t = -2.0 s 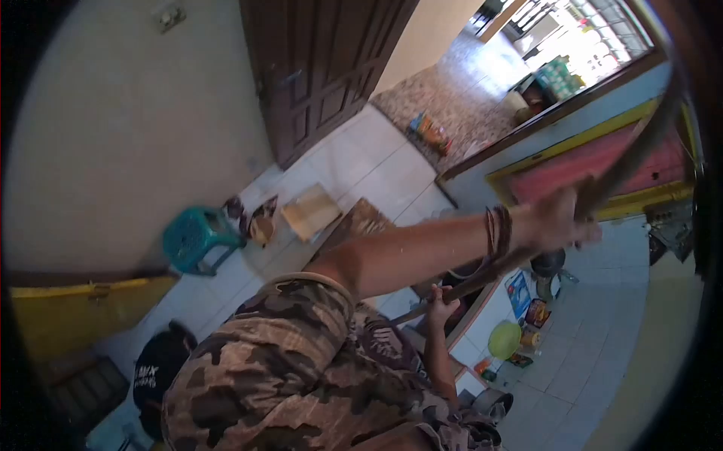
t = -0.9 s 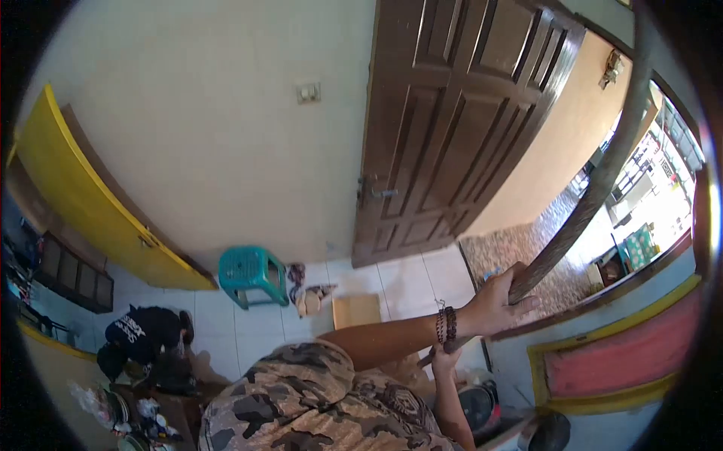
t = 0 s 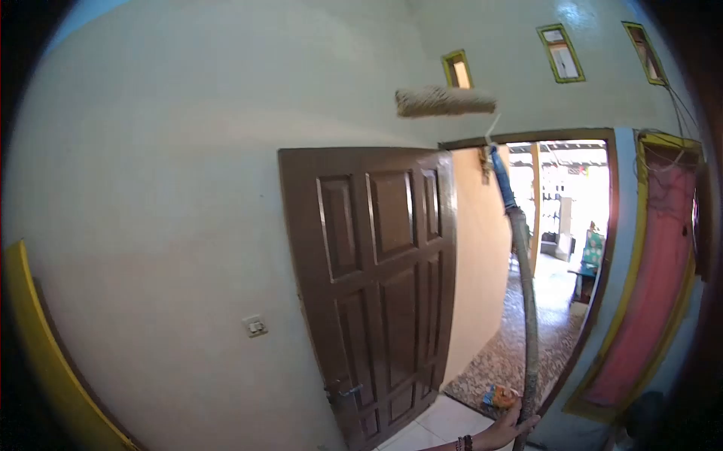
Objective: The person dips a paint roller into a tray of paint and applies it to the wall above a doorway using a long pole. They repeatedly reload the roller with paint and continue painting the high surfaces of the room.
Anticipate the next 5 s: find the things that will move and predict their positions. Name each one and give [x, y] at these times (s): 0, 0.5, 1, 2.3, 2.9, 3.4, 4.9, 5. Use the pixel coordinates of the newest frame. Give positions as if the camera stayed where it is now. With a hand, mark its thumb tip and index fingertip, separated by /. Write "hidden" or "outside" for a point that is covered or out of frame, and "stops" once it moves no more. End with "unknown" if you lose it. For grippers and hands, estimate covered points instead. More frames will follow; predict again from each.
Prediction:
paint roller on long wooden pole: [522, 344] [495, 428] outside outside [444, 450] [452, 441] [501, 440] [501, 443]
rectangular paint tray: outside outside outside outside outside [398, 441] [465, 414] [467, 416]

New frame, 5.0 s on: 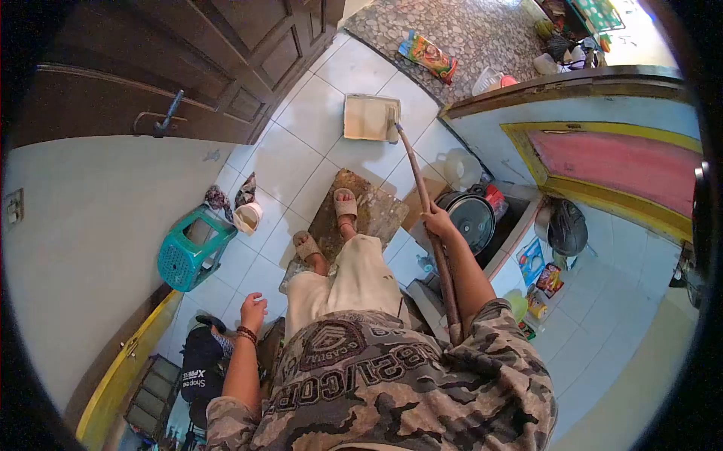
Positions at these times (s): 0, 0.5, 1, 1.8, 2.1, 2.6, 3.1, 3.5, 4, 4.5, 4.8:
paint roller on long wooden pole: [423, 192] [402, 213] [375, 213] [380, 157] [385, 138] [415, 150] [459, 165] [446, 170] [430, 189] [395, 210] [381, 239]
rectangular paint tray: [371, 118] [369, 138] [366, 136] [376, 115] [381, 104] [393, 101] [393, 101] [393, 101] [380, 105] [365, 112] [365, 112]
left hand: [264, 300]/[261, 293] [260, 303]/[257, 297] [265, 313]/[262, 308] [272, 314]/[269, 309] [275, 314]/[270, 309] [275, 300]/[271, 294] [275, 291]/[270, 284] [270, 289]/[266, 283] [271, 281]/[267, 274] [266, 281]/[262, 275] [253, 278]/[249, 272]
right hand: [422, 213]/[422, 208] [407, 245]/[407, 237] [379, 232]/[380, 217] [389, 172]/[388, 166] [392, 153]/[389, 149] [417, 167]/[419, 151] [456, 181]/[459, 178] [443, 190]/[444, 186] [430, 218]/[430, 208] [400, 254]/[403, 243] [384, 301]/[386, 297]

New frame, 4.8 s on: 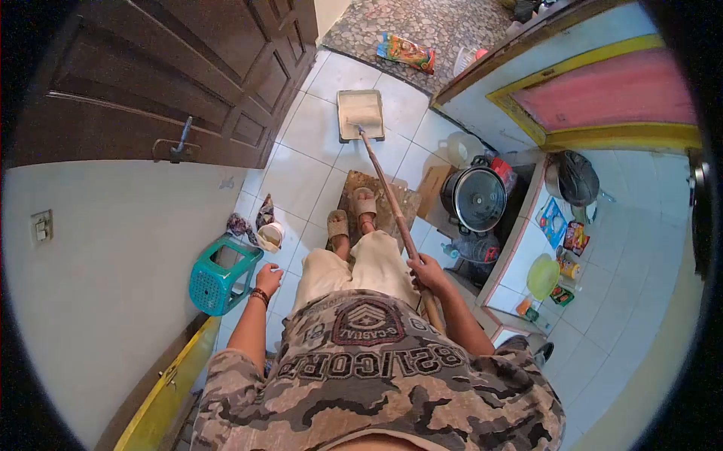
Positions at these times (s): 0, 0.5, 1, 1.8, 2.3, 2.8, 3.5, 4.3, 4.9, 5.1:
paint roller on long wooden pole: [393, 205] [392, 229] [402, 239] [393, 216] [387, 212] [385, 209] [390, 205] [405, 186] stops
left hand: [281, 271]/[278, 267] [300, 261]/[295, 255] [312, 279]/[308, 271] [314, 244]/[318, 232] [311, 182]/[306, 180] [320, 220]/[318, 209] [313, 254]/[308, 247] [298, 254]/[292, 250] stops
right hand: [409, 263]/[411, 261] [409, 299]/[412, 295] [424, 320]/[415, 319] [418, 302]/[421, 305] [416, 307]/[427, 314] [413, 312]/[423, 318] [417, 304]/[425, 308] [425, 251]/[430, 259] [423, 242]/[426, 252] [424, 242]/[429, 251]

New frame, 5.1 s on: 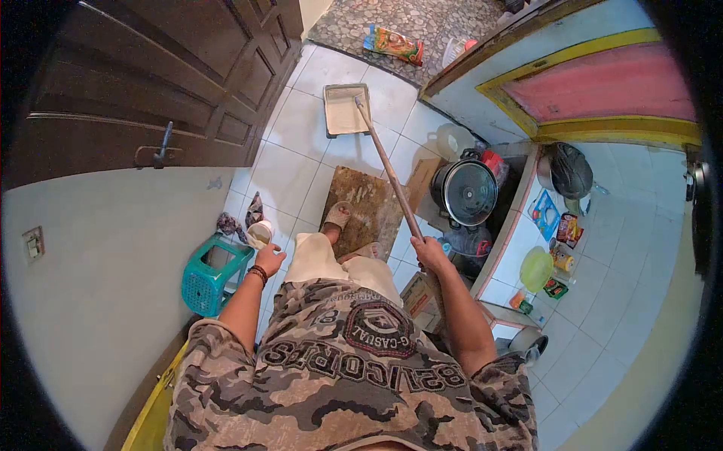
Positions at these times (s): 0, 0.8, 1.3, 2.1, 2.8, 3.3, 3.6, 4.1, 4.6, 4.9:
paint roller on long wooden pole: [391, 177] [394, 190] [387, 202] [382, 209] [385, 195] [384, 198] [383, 191] stops
right hand: [413, 238]/[418, 248] [417, 259]/[422, 268] [412, 282]/[416, 291] [409, 297]/[416, 305] [411, 276]/[416, 285] [410, 278]/[416, 288] [409, 264]/[413, 277] [404, 258]/[410, 270] [404, 272]/[409, 282] [400, 266]/[404, 278]

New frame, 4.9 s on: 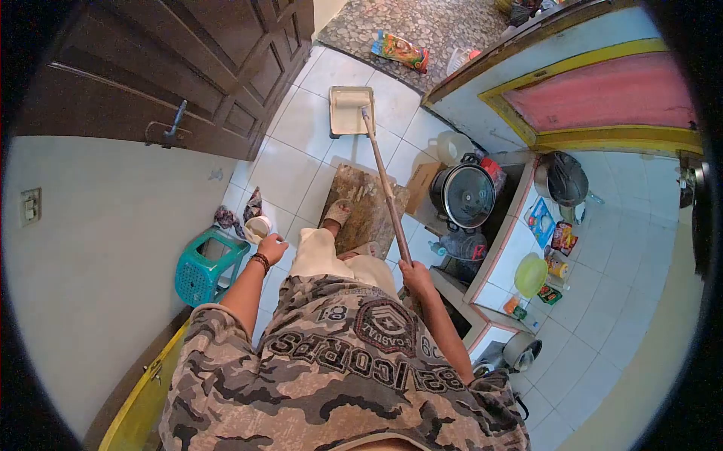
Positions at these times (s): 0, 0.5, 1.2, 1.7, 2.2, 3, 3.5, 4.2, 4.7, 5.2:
paint roller on long wooden pole: [385, 186] [389, 185] [389, 187] [393, 183] [394, 185] [393, 182] [393, 179] [398, 182] [387, 206] [383, 204]
right hand: [402, 260]/[405, 273] [401, 258]/[405, 268] [404, 259]/[408, 269] [409, 239]/[414, 252] [416, 246]/[422, 261] [409, 239]/[415, 251] [408, 227]/[416, 243] [420, 234]/[428, 249] [416, 299]/[422, 306] [412, 296]/[419, 305]

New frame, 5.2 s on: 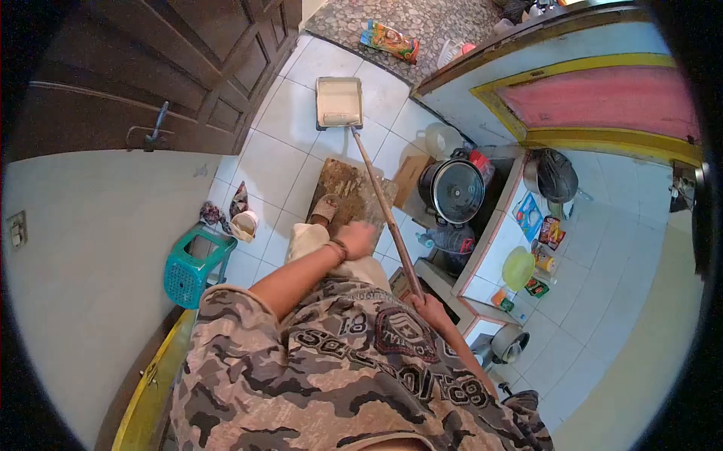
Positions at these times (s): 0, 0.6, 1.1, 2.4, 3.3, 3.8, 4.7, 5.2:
paint roller on long wooden pole: [381, 201] [390, 185] [390, 159] [393, 147] [393, 143] [385, 145] [388, 145] [384, 155]
left hand: [369, 246]/[371, 232] [408, 253]/[412, 243] [398, 225]/[403, 218] [403, 214]/[406, 210] [401, 211]/[405, 208] [386, 201]/[393, 199] [389, 202]/[394, 202] [384, 211]/[387, 212]
right hand: [412, 295]/[418, 303] [422, 290]/[424, 289] [428, 270]/[431, 260] [444, 266]/[448, 247] [439, 268]/[447, 245] [416, 248]/[424, 233] [417, 259]/[427, 240] [416, 272]/[421, 254]

